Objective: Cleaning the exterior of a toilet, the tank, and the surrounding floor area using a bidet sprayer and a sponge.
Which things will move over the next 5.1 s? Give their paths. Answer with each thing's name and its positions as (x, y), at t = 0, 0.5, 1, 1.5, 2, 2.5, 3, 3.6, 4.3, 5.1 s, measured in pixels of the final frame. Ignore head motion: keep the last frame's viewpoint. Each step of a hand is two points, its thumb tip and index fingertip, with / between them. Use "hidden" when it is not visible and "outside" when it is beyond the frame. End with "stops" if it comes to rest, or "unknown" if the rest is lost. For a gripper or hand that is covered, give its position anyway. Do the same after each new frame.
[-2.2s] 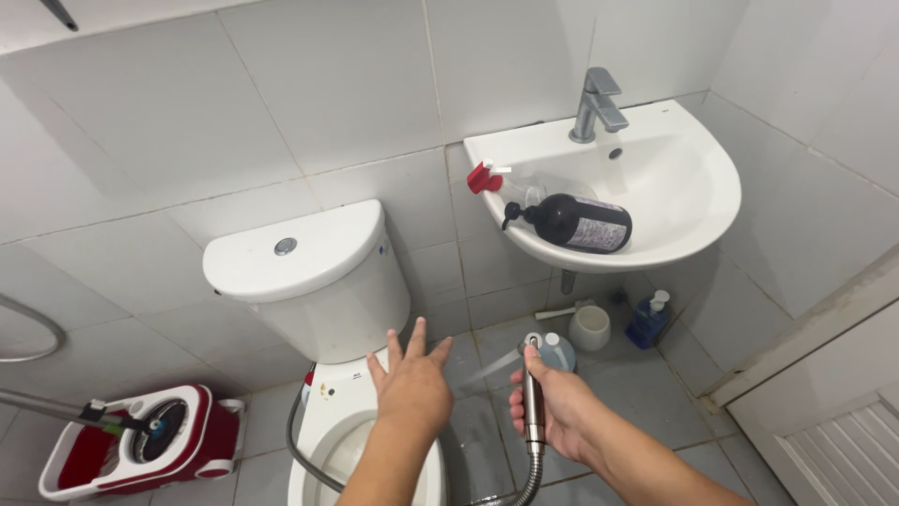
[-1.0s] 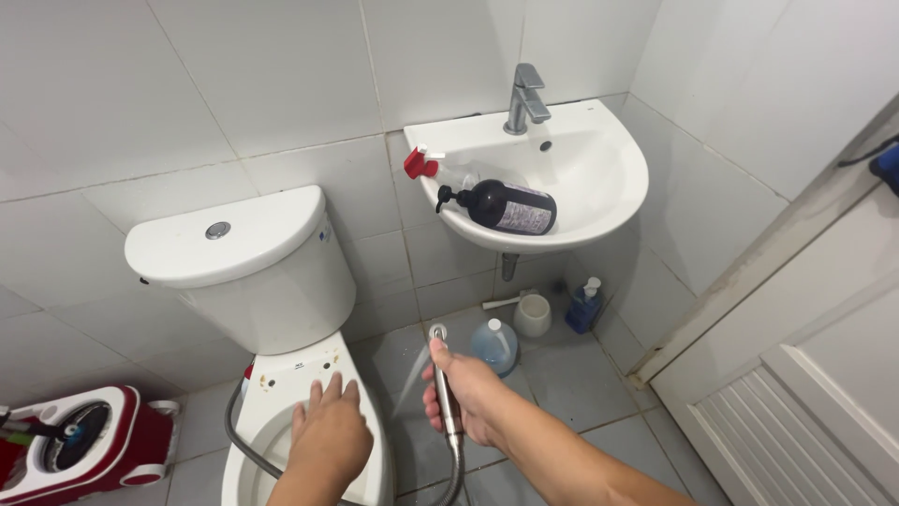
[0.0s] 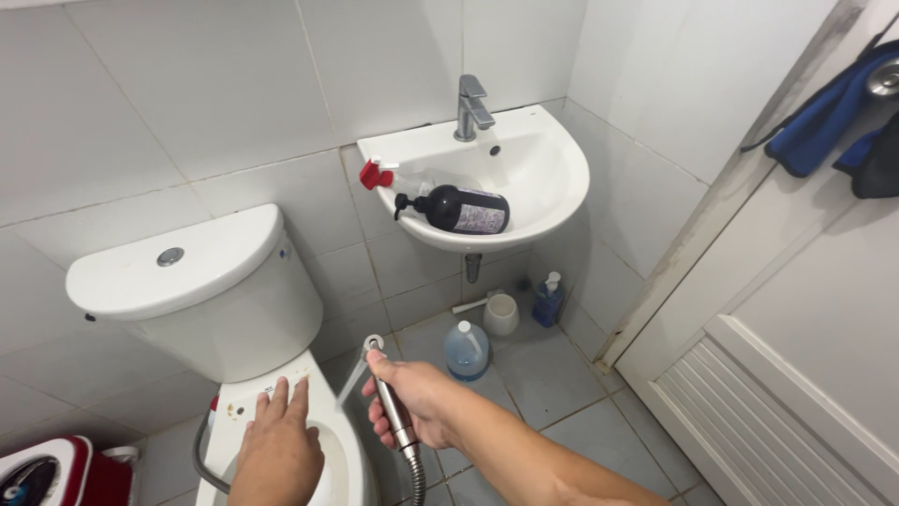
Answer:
chrome bidet sprayer with hose: (391, 401) (397, 402) (398, 391) (401, 360) (387, 312) (386, 311) (390, 366) (416, 409) (412, 381) (363, 381)
left hand: (311, 434)/(299, 380) (316, 435)/(304, 383) (315, 436)/(303, 386) (315, 432)/(304, 380) (318, 423)/(309, 369) (317, 423)/(306, 369) (320, 422)/(307, 371) (317, 428)/(304, 379) (324, 432)/(308, 382) (351, 349)/(361, 369)
right hand: (375, 351)/(370, 394) (383, 353)/(378, 395) (389, 340)/(377, 379) (401, 308)/(381, 343) (395, 257)/(369, 291) (389, 255)/(364, 291) (387, 311)/(368, 348) (405, 358)/(395, 395) (408, 335)/(392, 373) (361, 349)/(325, 390)

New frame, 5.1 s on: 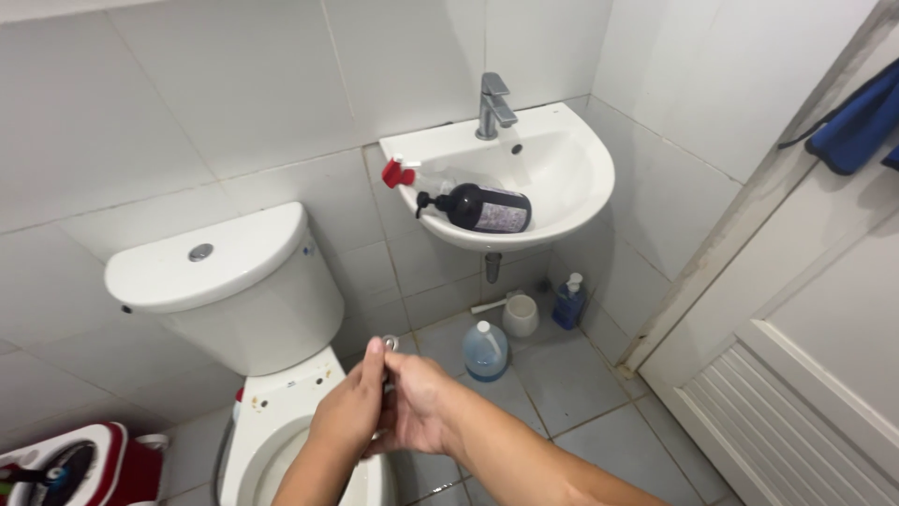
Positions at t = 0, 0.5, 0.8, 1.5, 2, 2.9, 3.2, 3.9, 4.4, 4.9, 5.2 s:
chrome bidet sprayer with hose: (386, 377) (362, 349) (364, 381) (405, 489) (436, 498) (442, 491) (444, 493) outside outside outside outside
left hand: (375, 345)/(384, 366) (376, 351)/(372, 360) (389, 365)/(377, 399) (428, 481)/(400, 504) (460, 489)/outside (468, 480)/(432, 500) (469, 485)/(431, 504) outside outside outside outside
right hand: (385, 345)/(349, 385) (357, 325)/(352, 385) (385, 342)/(376, 325) (469, 393)/(424, 372) (509, 425)/(454, 421) (522, 412)/(465, 408) (530, 411)/(471, 406) (535, 405)/(469, 404) (534, 409)/(469, 409) (539, 417)/(469, 416) (534, 428)/(468, 431)

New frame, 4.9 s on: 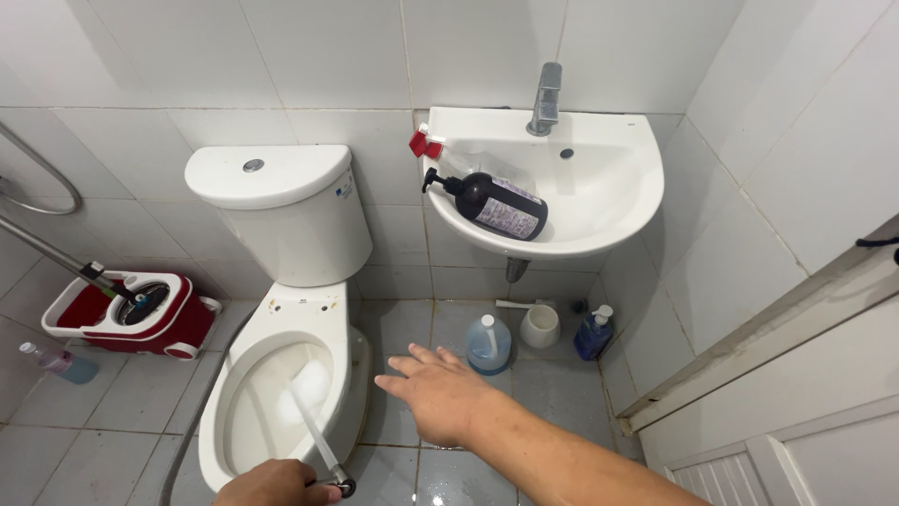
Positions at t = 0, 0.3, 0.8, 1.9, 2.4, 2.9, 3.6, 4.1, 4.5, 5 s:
chrome bidet sprayer with hose: (323, 486) (319, 478) (314, 477) (309, 490) (304, 487) outside outside outside outside outside
left hand: (338, 490)/(310, 500) (334, 488)/(304, 494) (330, 482)/outside (322, 491)/outside (316, 487)/outside outside outside outside outside outside
right hand: (440, 411)/(382, 380) (430, 418)/(375, 392) (388, 427)/(345, 415) (373, 434)/(327, 421) (380, 430)/(332, 415) (379, 435)/(330, 420) (358, 466)/(306, 458) (349, 479)/(299, 471) (352, 483)/(299, 474) (361, 499)/(309, 496)

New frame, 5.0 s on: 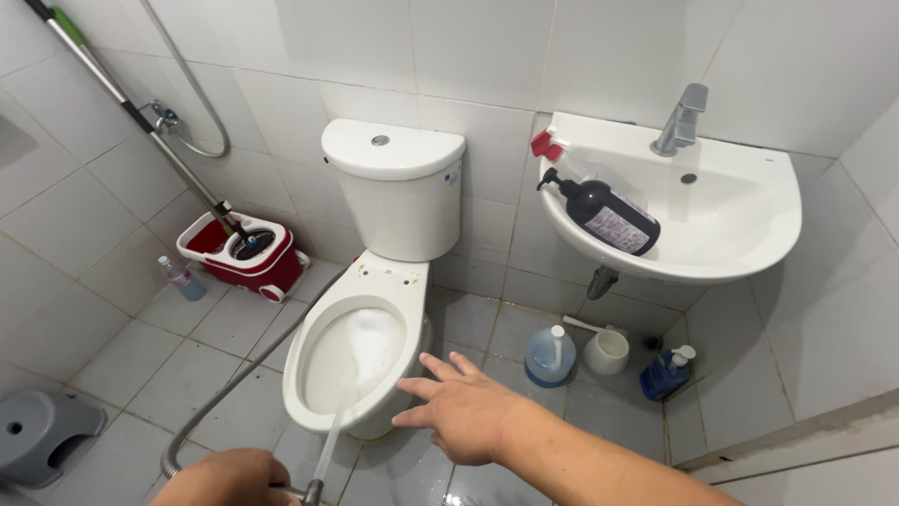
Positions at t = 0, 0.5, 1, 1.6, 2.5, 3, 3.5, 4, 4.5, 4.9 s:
chrome bidet sprayer with hose: (296, 493) (291, 485) (281, 488) (260, 484) (299, 458) (356, 424) (422, 407) (451, 374) (459, 322) (437, 311)
left hand: (290, 497)/(274, 490) (299, 502)/(272, 497) outside/(266, 500) (263, 502)/(243, 494) (303, 472)/(275, 471) (366, 430)/(337, 437) (438, 409)/(408, 428) (470, 374)/(438, 387) (479, 324)/(447, 342) (455, 312)/(426, 339)
right hand: (441, 442)/(397, 428) (442, 452)/(400, 439) (435, 449)/(396, 433) (424, 441)/(383, 424) (442, 443)/(404, 427) (463, 418)/(425, 400) (520, 388)/(487, 366) (527, 374)/(497, 345) (523, 329)/(494, 302) (515, 322)/(488, 294)

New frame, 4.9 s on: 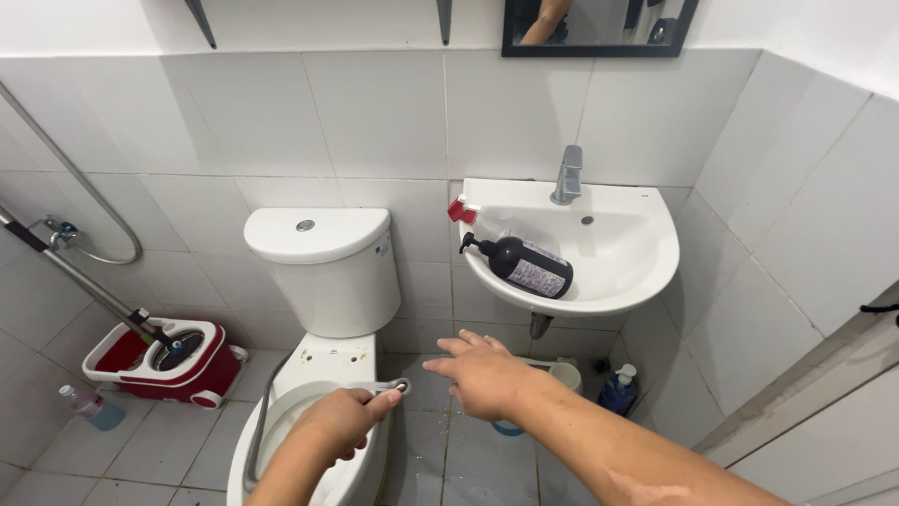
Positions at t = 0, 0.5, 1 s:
chrome bidet sprayer with hose: (381, 395) (361, 379) (330, 379)
left hand: (398, 394)/(374, 427) (376, 375)/(358, 411) (344, 375)/(330, 412)
right hand: (458, 392)/(428, 367) (433, 386)/(404, 359) (430, 389)/(401, 361)

